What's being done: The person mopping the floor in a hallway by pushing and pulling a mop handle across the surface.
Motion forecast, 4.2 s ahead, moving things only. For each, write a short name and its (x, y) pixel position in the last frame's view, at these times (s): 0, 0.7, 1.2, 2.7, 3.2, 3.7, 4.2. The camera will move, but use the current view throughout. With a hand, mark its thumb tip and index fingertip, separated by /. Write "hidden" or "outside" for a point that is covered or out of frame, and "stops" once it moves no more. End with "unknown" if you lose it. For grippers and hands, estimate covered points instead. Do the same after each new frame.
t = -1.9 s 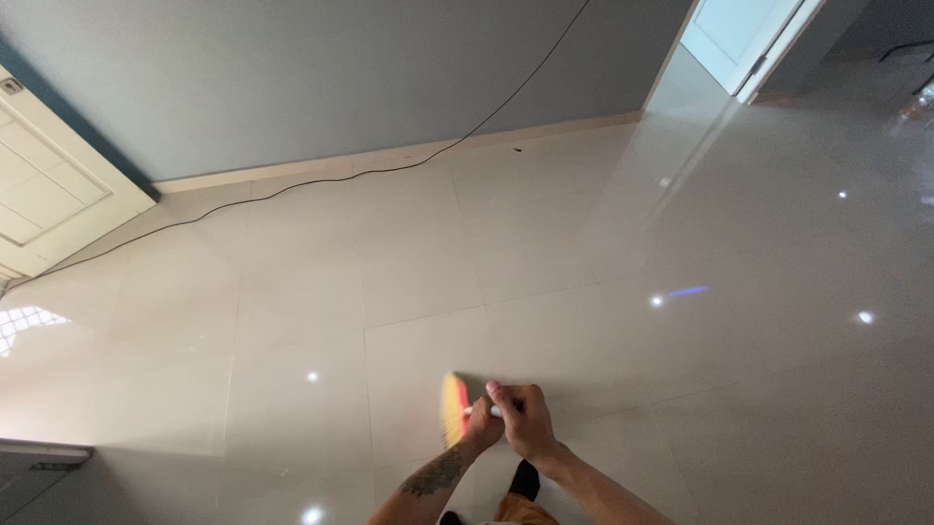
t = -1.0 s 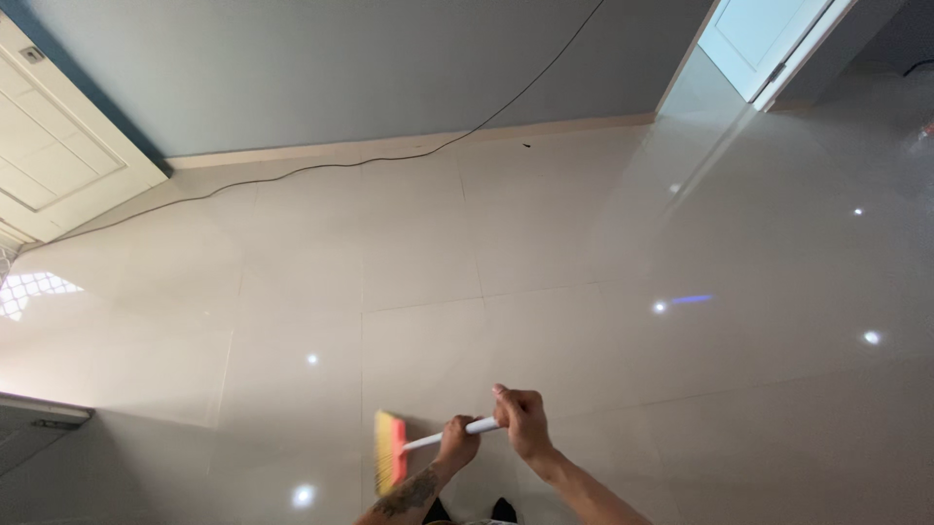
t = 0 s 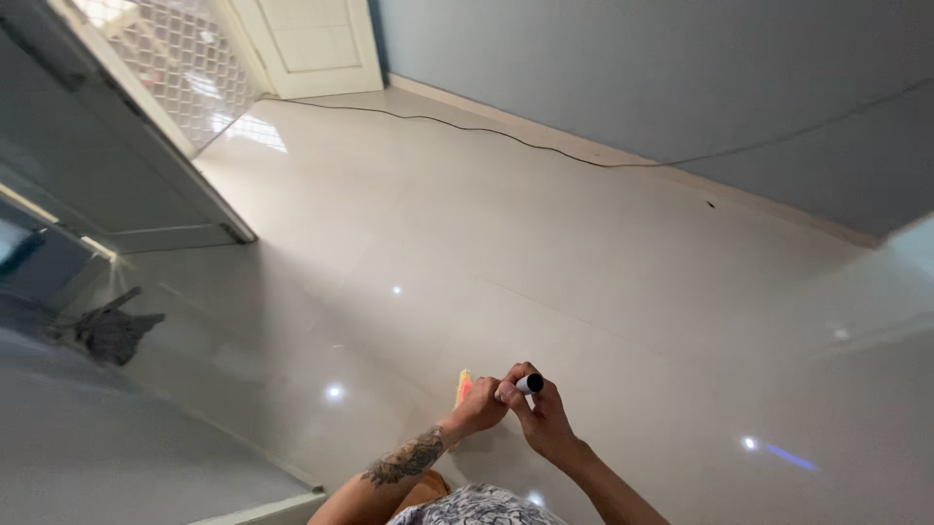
red and yellow broom: (467, 388) (345, 350) (226, 329) outside outside outside outside
grey string mop with metal handle: (102, 330) (102, 330) (102, 330) outside (14, 338) outside (34, 290)
left hand: (508, 397)/(508, 403) (301, 326)/(284, 320) (200, 386)/(202, 395) outside outside outside outside
right hand: (506, 387)/(506, 396) (221, 301)/(232, 301) outside/(12, 208) outside outside outside outside

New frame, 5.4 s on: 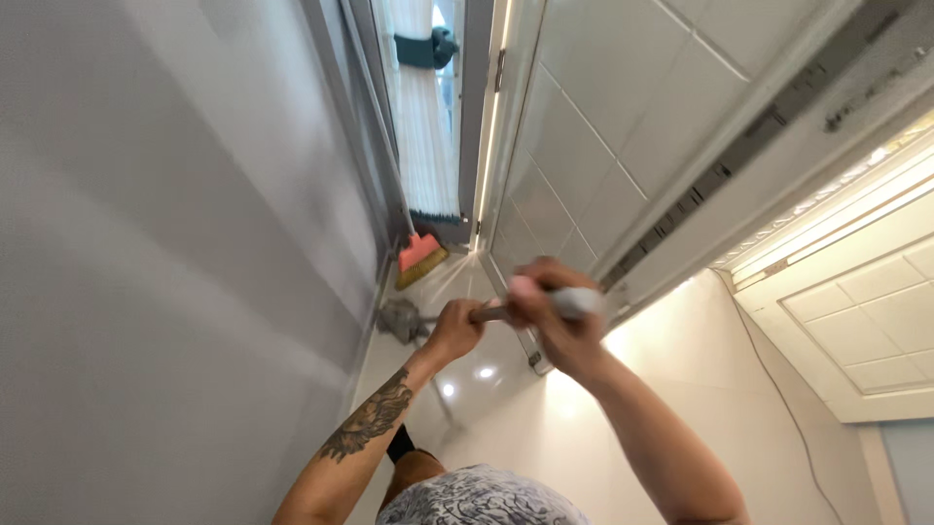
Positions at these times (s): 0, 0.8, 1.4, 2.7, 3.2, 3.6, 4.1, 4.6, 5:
grey string mop with metal handle: (430, 321) (476, 412) (476, 418) (553, 469) (454, 466) (475, 486) (489, 476) (484, 493) outside
left hand: (488, 310)/(486, 323) (536, 410)/(519, 426) (524, 439)/(501, 450) (585, 486)/(555, 490) (507, 461)/(490, 469) (542, 498)/(525, 509) (527, 479)/(515, 486) (563, 509)/(540, 524) outside
right hand: (523, 290)/(519, 304) (637, 470)/(633, 494) outside outside outside outside outside outside outside

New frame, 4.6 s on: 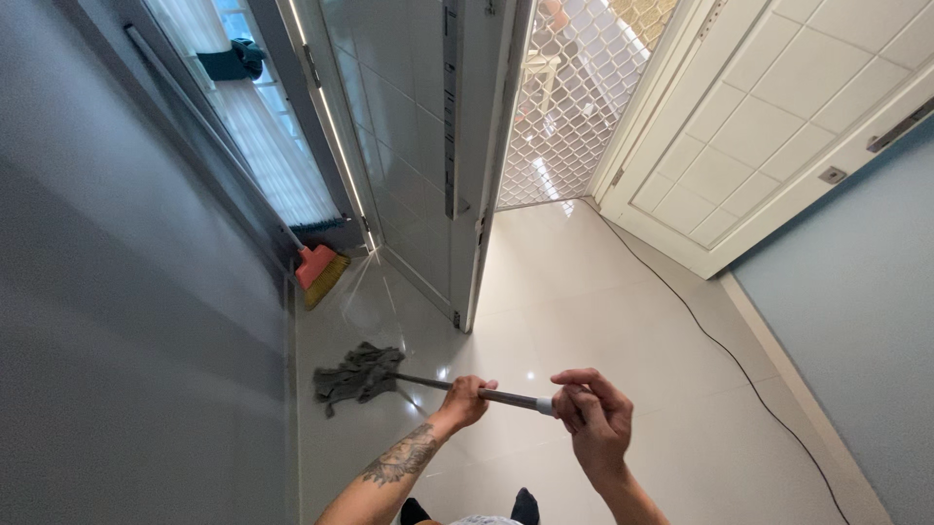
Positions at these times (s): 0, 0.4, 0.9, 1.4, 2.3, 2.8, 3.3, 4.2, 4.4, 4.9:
grey string mop with metal handle: (413, 379) (460, 381) (394, 400) (438, 377) (536, 389) (465, 411) (433, 422) (424, 438) (464, 425) (632, 395)
left hand: (496, 382)/(483, 404) (522, 385)/(503, 406) (464, 393)/(469, 393) (492, 377)/(490, 383) (581, 403)/(579, 410) (506, 401)/(495, 417) (505, 415)/(486, 434) (481, 429)/(468, 425) (537, 414)/(536, 419) (649, 415)/(636, 410)
right hand: (580, 390)/(555, 385) (606, 386)/(582, 384) (543, 377)/(519, 381) (553, 375)/(529, 379) (671, 424)/(642, 419) (589, 409)/(569, 419) (578, 437)/(555, 438) (566, 412)/(550, 415) (642, 420)/(623, 420) (741, 485)/(719, 477)

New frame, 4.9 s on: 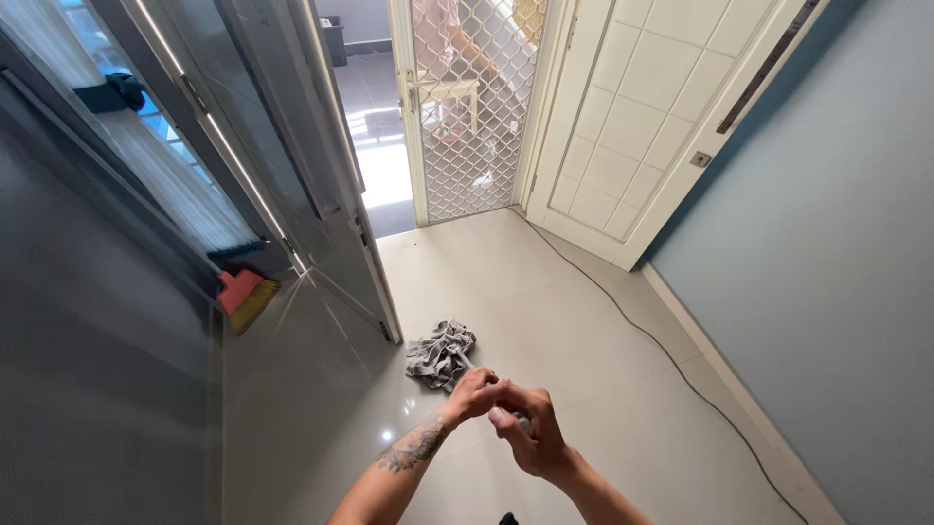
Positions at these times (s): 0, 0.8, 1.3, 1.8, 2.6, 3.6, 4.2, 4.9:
grey string mop with metal handle: (460, 360) (373, 408) (543, 330) (451, 365) (614, 294) (585, 286) (574, 279) (710, 208)
left hand: (505, 384)/(498, 382) (445, 401)/(441, 404) (559, 366)/(551, 364) (491, 371)/(485, 377) (644, 323)/(633, 328) (632, 306)/(621, 312) (606, 270)/(593, 277) (694, 240)/(689, 228)
right hand: (499, 412)/(482, 408) (507, 395)/(486, 400) (587, 400)/(567, 399) (573, 357)/(557, 355) (745, 318)/(725, 317) (745, 285)/(728, 280) (699, 202)/(692, 203) (768, 200)/(760, 200)

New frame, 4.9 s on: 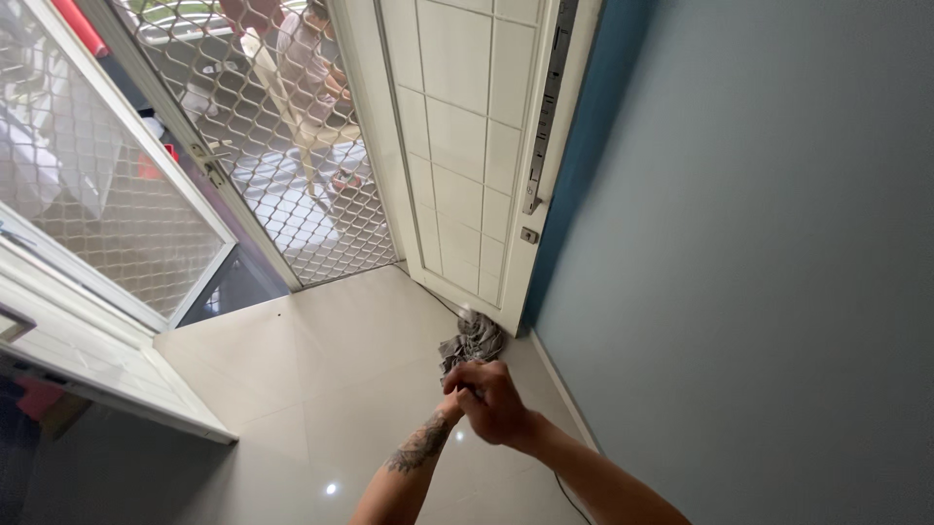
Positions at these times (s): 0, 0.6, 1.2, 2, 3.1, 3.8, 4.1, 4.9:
grey string mop with metal handle: (470, 351) (403, 396) (458, 371) (370, 433) (375, 498) outside outside outside
left hand: (497, 365)/(497, 346) (467, 375)/(457, 374) (491, 386)/(486, 383) (447, 431)/(443, 423) (471, 462)/(465, 469) (350, 510)/(347, 517) (315, 518)/(308, 518) (434, 517)/(434, 503)
right hand: (462, 391)/(452, 390) (517, 358)/(503, 364) (503, 396)/(491, 398) (428, 474)/(404, 479) (490, 524)/outside outside outside outside

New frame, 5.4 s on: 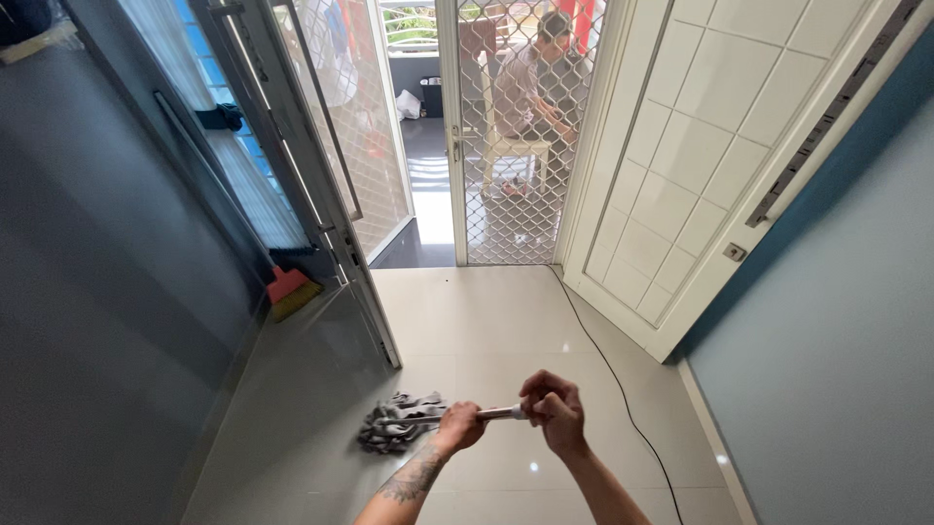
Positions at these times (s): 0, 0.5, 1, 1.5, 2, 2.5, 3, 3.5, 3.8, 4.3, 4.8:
grey string mop with metal handle: (420, 420) (436, 419) (487, 415) (363, 403) (377, 376) (356, 374) (242, 377) (297, 380) (317, 393) (227, 390) (227, 390)
left hand: (494, 411)/(479, 424) (517, 425)/(507, 435) (544, 436)/(534, 432) (426, 416)/(421, 412) (459, 403)/(454, 409) (413, 405)/(413, 403) (312, 385)/(304, 393) (394, 403)/(381, 416) (401, 419)/(396, 426) (298, 406)/(296, 404) (326, 410)/(318, 422)
right hand: (544, 408)/(528, 400) (544, 413)/(528, 427) (536, 435)/(519, 447) (447, 408)/(432, 407) (445, 394)/(429, 402) (351, 393)/(346, 405) (286, 352)/(278, 373) (362, 371)/(345, 394) (319, 393)/(310, 414) (267, 378)/(256, 393) (234, 389)/(228, 413)

